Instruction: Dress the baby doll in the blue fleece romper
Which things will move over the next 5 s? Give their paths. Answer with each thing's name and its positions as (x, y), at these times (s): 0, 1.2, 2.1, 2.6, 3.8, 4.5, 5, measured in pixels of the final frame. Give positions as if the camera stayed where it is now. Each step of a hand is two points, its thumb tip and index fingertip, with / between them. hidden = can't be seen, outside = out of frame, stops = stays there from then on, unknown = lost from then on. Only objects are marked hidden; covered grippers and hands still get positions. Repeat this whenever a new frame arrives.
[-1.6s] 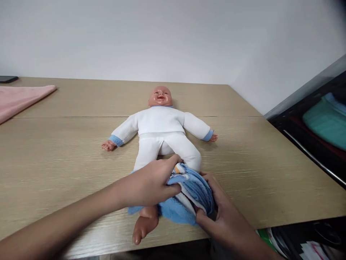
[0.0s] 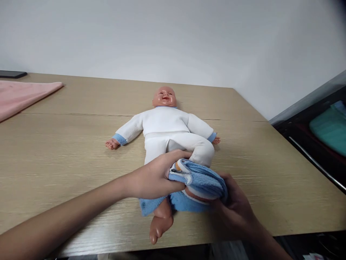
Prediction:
blue fleece romper: (195, 184) (189, 169) (177, 172) (178, 176) (171, 152) (168, 150) (175, 145)
baby doll: (168, 141) (167, 141) (166, 139) (166, 139) (169, 138) (167, 134) (171, 131)
left hand: (185, 183)/(199, 164) (185, 177)/(188, 169) (155, 184)/(154, 169) (151, 187)/(151, 187) (151, 124)/(147, 129) (142, 149)/(149, 133) (147, 131)/(151, 125)
right hand: (204, 191)/(203, 183) (204, 167)/(201, 158) (191, 144)/(193, 150) (200, 149)/(198, 153) (188, 123)/(191, 127) (188, 147)/(182, 138) unknown

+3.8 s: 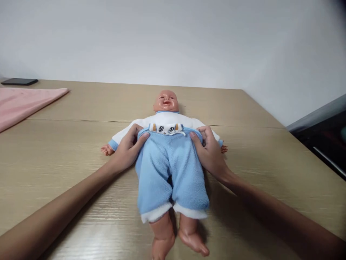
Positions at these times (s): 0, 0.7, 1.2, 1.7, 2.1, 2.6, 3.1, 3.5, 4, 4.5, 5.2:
blue fleece romper: (170, 165) (168, 162) (175, 156) (173, 158) (173, 163) (169, 160) (172, 164) (172, 163) (172, 162) (171, 162) (164, 157)
baby doll: (169, 148) (168, 144) (172, 140) (172, 142) (172, 146) (171, 147) (171, 147) (171, 147) (171, 147) (171, 147) (178, 146)
left hand: (149, 133)/(145, 138) (139, 161)/(148, 141) (144, 141)/(150, 133) (150, 139)/(150, 140) (145, 138)/(148, 140) (146, 131)/(145, 134) (149, 135)/(146, 140) (143, 129)/(145, 132) (142, 129)/(142, 133) (139, 126)/(137, 129) (132, 124)/(135, 127)
right hand: (190, 133)/(193, 136) (190, 160)/(184, 148) unknown

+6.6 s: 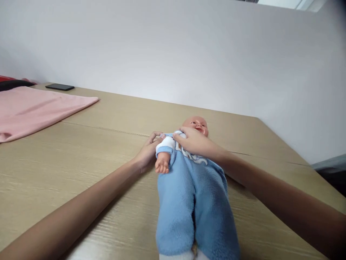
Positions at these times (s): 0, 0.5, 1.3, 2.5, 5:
blue fleece romper: (194, 191) (198, 190) (197, 189) (190, 192) (188, 197)
right hand: (174, 135)/(178, 140) (176, 136)/(181, 135) (184, 133)/(178, 133) (241, 183)/(240, 167) unknown

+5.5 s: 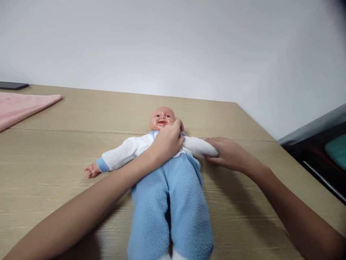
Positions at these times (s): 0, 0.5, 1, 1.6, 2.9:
blue fleece romper: (169, 188) (167, 186) (174, 182) (173, 180) (171, 179)
left hand: (179, 134)/(183, 130) (142, 159)/(143, 152) (142, 153)/(141, 161) (143, 153)/(141, 158) unknown
right hand: (207, 156)/(200, 145) (195, 165)/(195, 167) (196, 151)/(193, 153) (189, 149)/(189, 154) (203, 152)/(205, 139)

